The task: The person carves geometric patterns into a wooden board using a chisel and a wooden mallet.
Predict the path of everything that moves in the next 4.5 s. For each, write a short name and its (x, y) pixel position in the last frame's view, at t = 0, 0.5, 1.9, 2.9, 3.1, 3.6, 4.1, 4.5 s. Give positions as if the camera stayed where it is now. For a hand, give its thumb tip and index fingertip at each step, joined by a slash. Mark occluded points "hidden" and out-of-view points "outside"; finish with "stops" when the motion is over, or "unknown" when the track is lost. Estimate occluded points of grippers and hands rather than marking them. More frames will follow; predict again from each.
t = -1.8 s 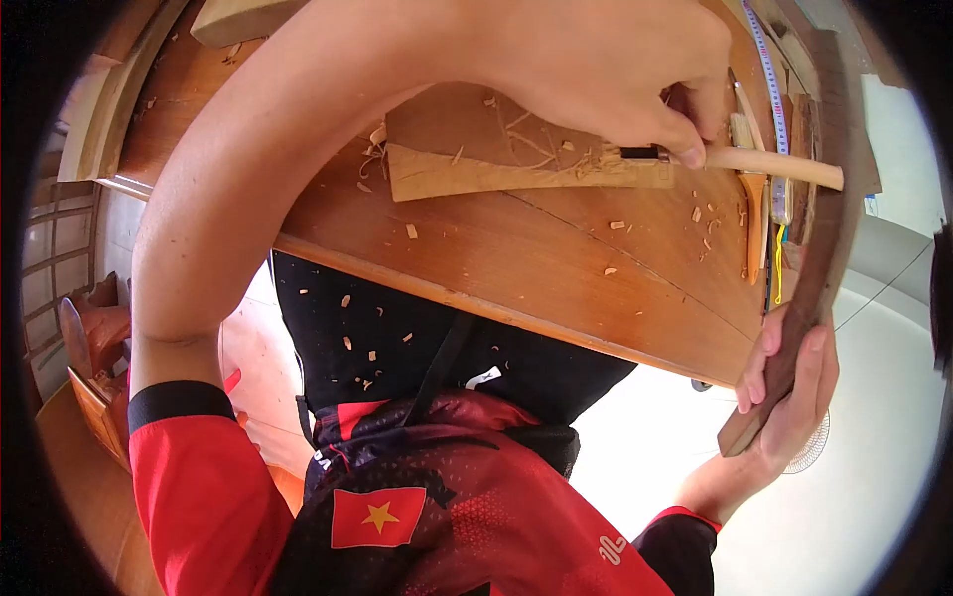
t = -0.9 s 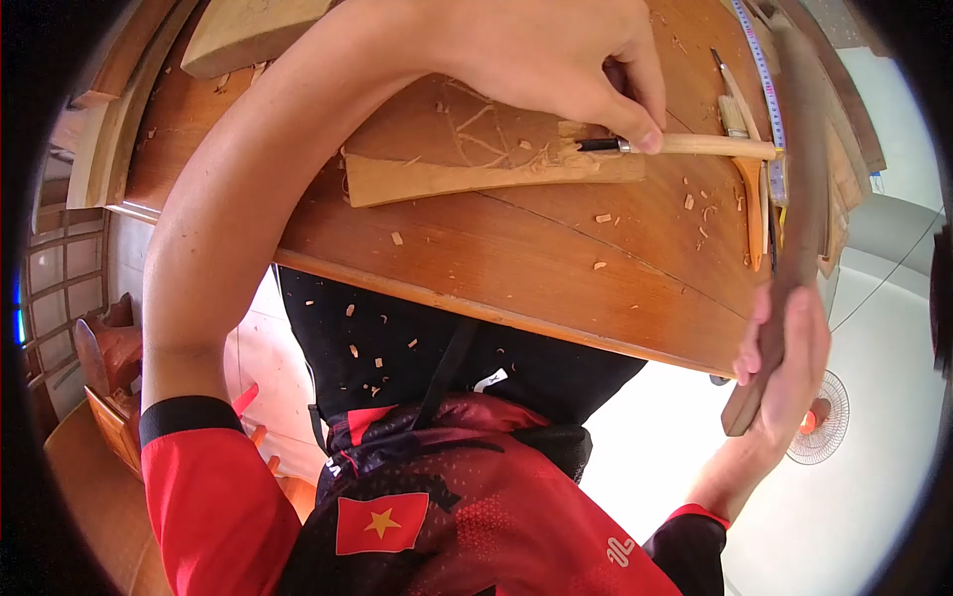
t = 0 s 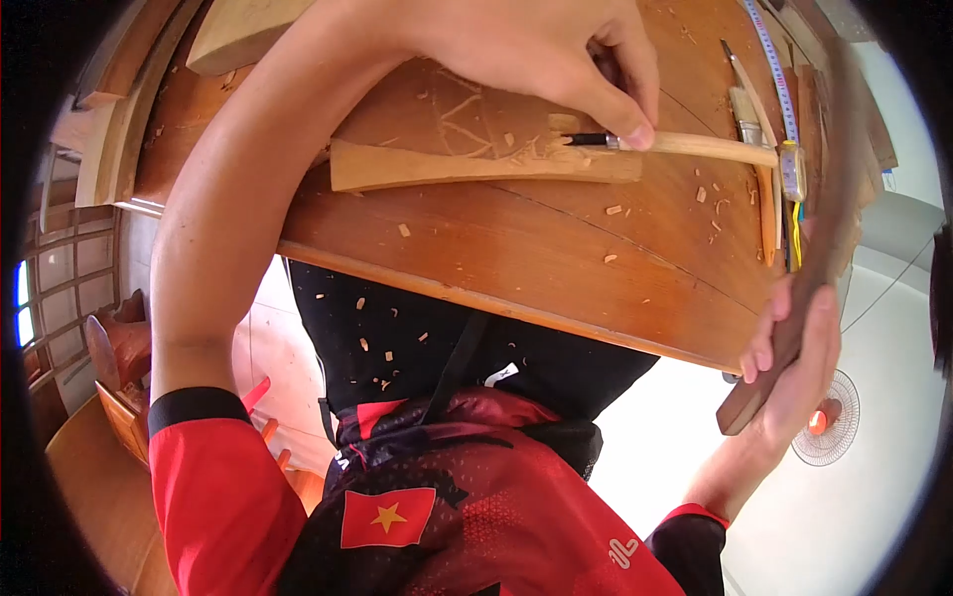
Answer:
chisel with pale wooden handle: (676, 143) (664, 152) (631, 156) (452, 55) (544, 59) (561, 155) (502, 110) (489, 157)
dark wooden mallet stick: (834, 223) (821, 233) (786, 235) (739, 90) (740, 100) (739, 117) stops
left hand: (659, 134)/(642, 129) (636, 148)/(626, 141) (622, 180)/(603, 158) (495, 123)/(500, 112) (518, 131)/(507, 120) (534, 170)/(545, 141) (449, 150)/(471, 121) (440, 176)/(481, 148)
right hand: (831, 285)/(798, 286) (794, 296)/(755, 284) (757, 294)/(723, 273) (738, 117)/(727, 85) (742, 131)/(730, 102) (741, 141)/(722, 111) (741, 145)/(720, 116) (734, 145)/(717, 117)

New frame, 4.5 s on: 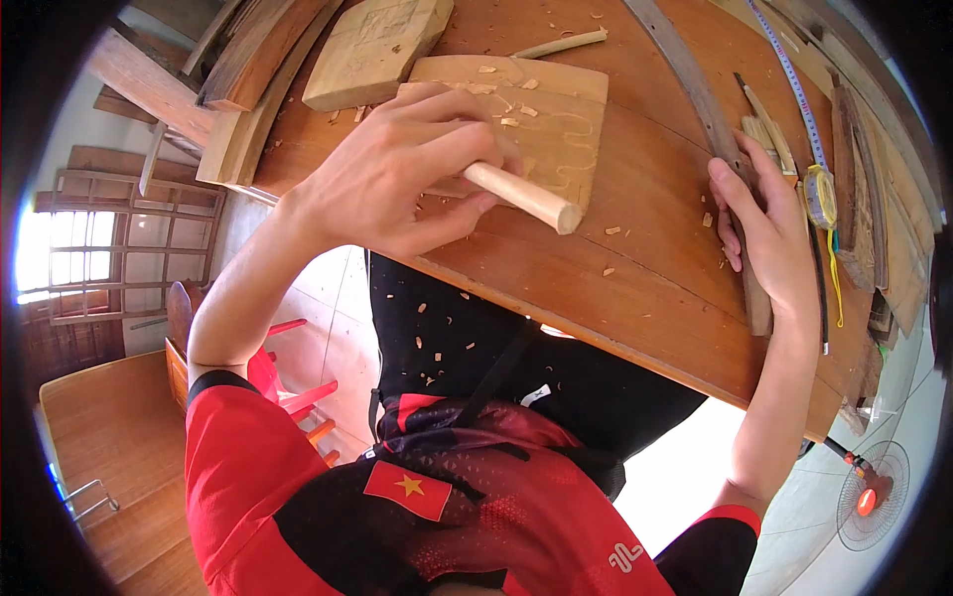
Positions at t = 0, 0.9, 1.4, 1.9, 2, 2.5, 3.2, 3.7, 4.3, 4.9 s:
chisel with pale wooden handle: (491, 179) (474, 150) (503, 171) (563, 164) (547, 142) (640, 107) (638, 91) (637, 102) (636, 107) (609, 112)
dark wooden mallet stick: (721, 139) (712, 133) (712, 138) (716, 136) (712, 138) (710, 133) (705, 104) (720, 107) (734, 110) (825, 160)
wooden board with zigzag carving: (506, 131) (499, 138) (509, 123) (518, 111) (520, 111) (509, 138) stops
left hand: (463, 192)/(480, 171) (454, 207)/(444, 156) (511, 187)/(509, 160) (511, 162)/(528, 142) (483, 159)/(515, 135) (608, 136)/(606, 131) (622, 114)/(659, 97) (614, 113)/(653, 99) (622, 105)/(654, 111) (594, 92)/(621, 123)
right hand: (712, 159)/(713, 142) (708, 162)/(716, 141) (704, 170)/(706, 146) (708, 171)/(711, 146) (704, 171)/(708, 147) (705, 170)/(715, 143) (715, 163)/(725, 147) (736, 167)/(741, 150) (751, 145)/(747, 141) (831, 258)/(818, 238)

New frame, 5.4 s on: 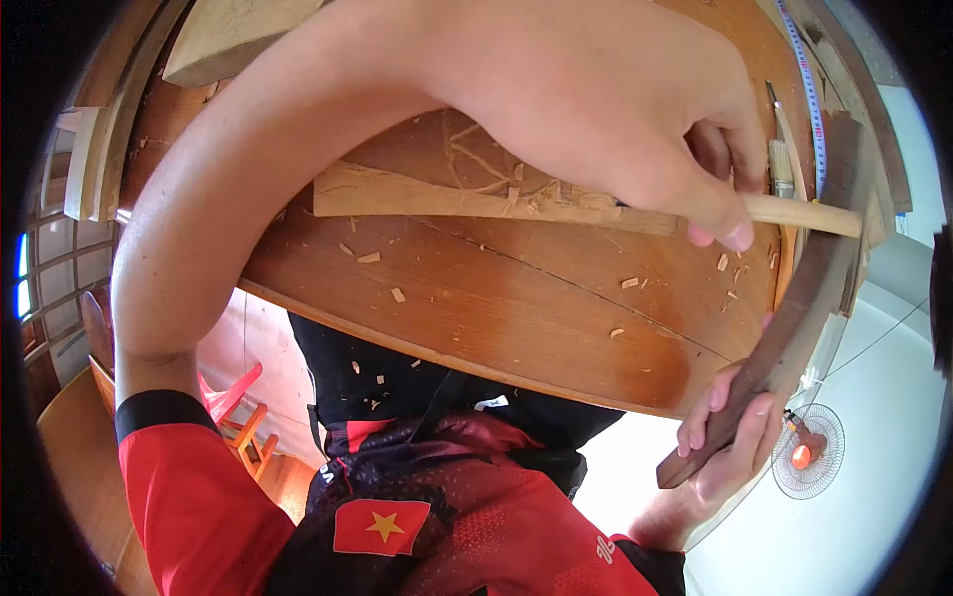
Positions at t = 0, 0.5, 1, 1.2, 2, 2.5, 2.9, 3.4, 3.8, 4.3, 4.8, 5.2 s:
chisel with pale wooden handle: (753, 207) (733, 215) (722, 223) (716, 226) (698, 231) (750, 240) (706, 190) (729, 34) (762, 224) (740, 209) (736, 202) (727, 184)
dark wooden mallet stick: (812, 298) (835, 381) (822, 381) (825, 380) (804, 343) (799, 346) (806, 225) (780, 216) (791, 238) (776, 280) (797, 287) (866, 332)
left hand: (759, 213)/(714, 203) (787, 220)/(743, 192) (754, 214)/(689, 191) (748, 236)/(689, 200) (715, 239)/(660, 212) (737, 206)/(684, 204) (610, 199)/(621, 146) (650, 71)/(622, 40) (791, 276)/(750, 206) (697, 277)/(703, 226) (719, 227)/(708, 188) (725, 207)/(704, 164)
right hand: (784, 394)/(763, 331) (830, 423)/(823, 359) (810, 430)/(799, 371) (814, 429)/(804, 372) (787, 411)/(734, 389) (797, 396)/(793, 339) (797, 270)/(782, 239) (789, 257)/(756, 241) (813, 287)/(769, 233) (800, 380)/(751, 271) (813, 413)/(774, 281) (827, 407)/(823, 321)

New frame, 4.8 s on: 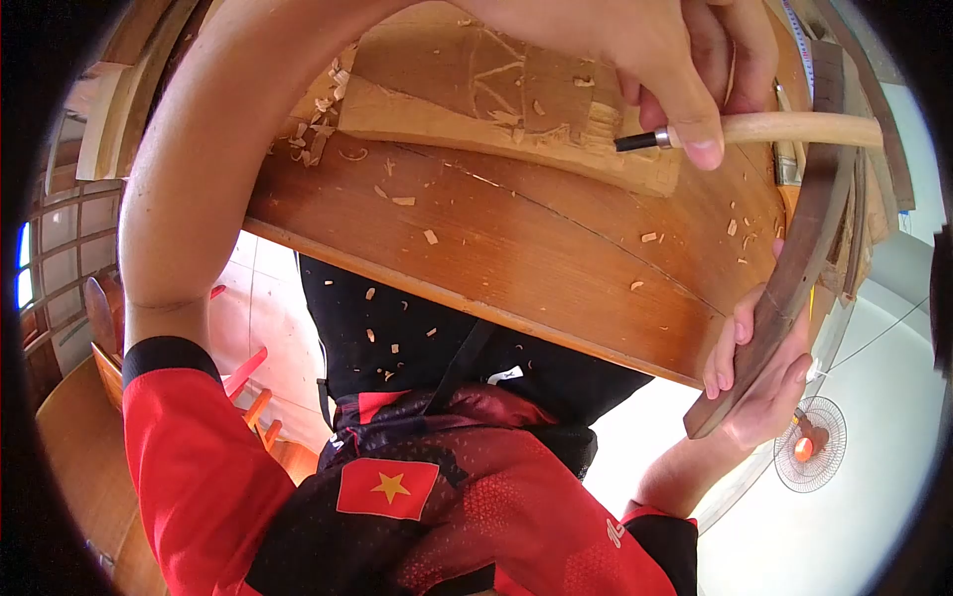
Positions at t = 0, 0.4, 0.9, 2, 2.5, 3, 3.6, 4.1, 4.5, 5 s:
chisel with pale wooden handle: (750, 128) (741, 126) (723, 129) (683, 152) (670, 163) (635, 165) (648, 37) (554, 65) (529, 216) (569, 160)
dark wooden mallet stick: (806, 246) (871, 288) (874, 281) (806, 279) (791, 289) (757, 296) (759, 294) (841, 128) (784, 124) (773, 129)
wooden board with zigzag carving: (517, 82) (517, 82) (517, 82) (517, 82) (517, 82) (517, 82) (517, 82) (517, 82) (517, 82) (551, 63)
left hand: (740, 143)/(727, 122) (741, 140)/(720, 113) (731, 141)/(709, 126) (670, 193)/(676, 158) (644, 189)/(648, 159) (631, 185)/(653, 155) (549, 166)/(576, 139) (475, 146)/(515, 106) (467, 160)/(502, 154) (474, 155)/(523, 125)
right hand: (830, 359)/(783, 246) (842, 355)/(831, 283) (856, 338)/(837, 277) (802, 338)/(782, 289) (779, 340)/(761, 288) (756, 367)/(743, 309) (745, 362)/(732, 298) (843, 186)/(816, 150) (797, 164)/(766, 134) (790, 172)/(758, 134)

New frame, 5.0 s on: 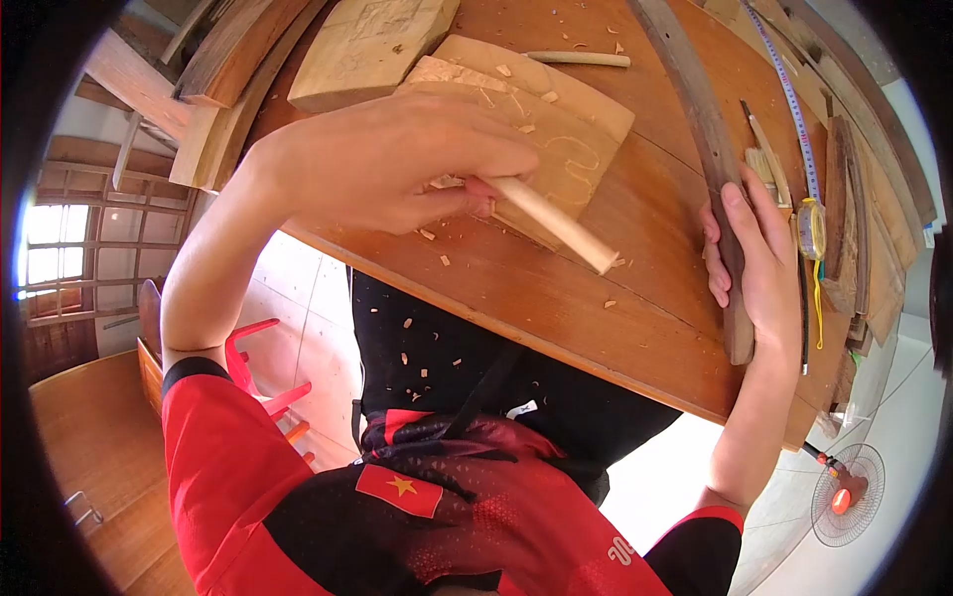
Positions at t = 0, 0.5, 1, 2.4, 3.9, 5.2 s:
chisel with pale wooden handle: (529, 201) (587, 169) (562, 165) (575, 36) (566, 56) (654, 104)
dark wooden mallet stick: (716, 152) (715, 163) (724, 164) (720, 159) (703, 150) (725, 178)
wooden board with zigzag carving: (506, 137) (526, 130) (525, 129) (517, 134) (517, 134) (590, 140)
left hand: (466, 201)/(495, 180) (540, 197)/(533, 174) (501, 160)/(524, 151) (527, 122)/(534, 75) (528, 134)/(501, 89) (651, 130)/(637, 110)
right hand: (729, 183)/(712, 162) (733, 186)/(702, 173) (750, 184)/(710, 171) (736, 194)/(712, 169) (718, 209)/(707, 171) (728, 204)/(718, 167)

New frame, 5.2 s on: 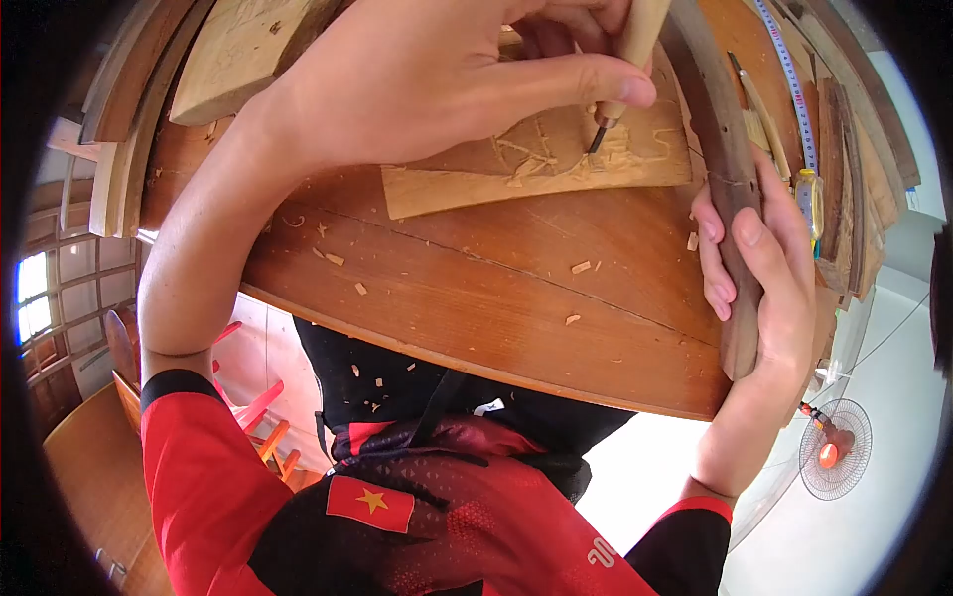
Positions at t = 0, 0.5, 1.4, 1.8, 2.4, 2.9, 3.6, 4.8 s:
chisel with pale wooden handle: (631, 54) (645, 63) (669, 63) (669, 49) (634, 57) (633, 54) (682, 90) (679, 108)
dark wooden mallet stick: (727, 156) (727, 161) (895, 167) (911, 155) (862, 123) (849, 118) (793, 145) (904, 159)
wooden board with zigzag carving: (533, 112) (531, 117) (549, 92) (534, 111) stops
left hand: (628, 94)/(604, 62) (660, 136)/(624, 78) (633, 128)/(598, 74) (641, 121)/(604, 67) (639, 97)/(601, 76) (639, 96)/(632, 86) (610, 136)/(616, 117) (609, 155)/(616, 126)
right hand: (737, 203)/(711, 136) (741, 210)/(717, 140) (874, 254)/(849, 143) (900, 213)/(881, 113) (867, 121)/(831, 53) (859, 145)/(825, 73) (795, 176)/(769, 135) (902, 279)/(861, 152)

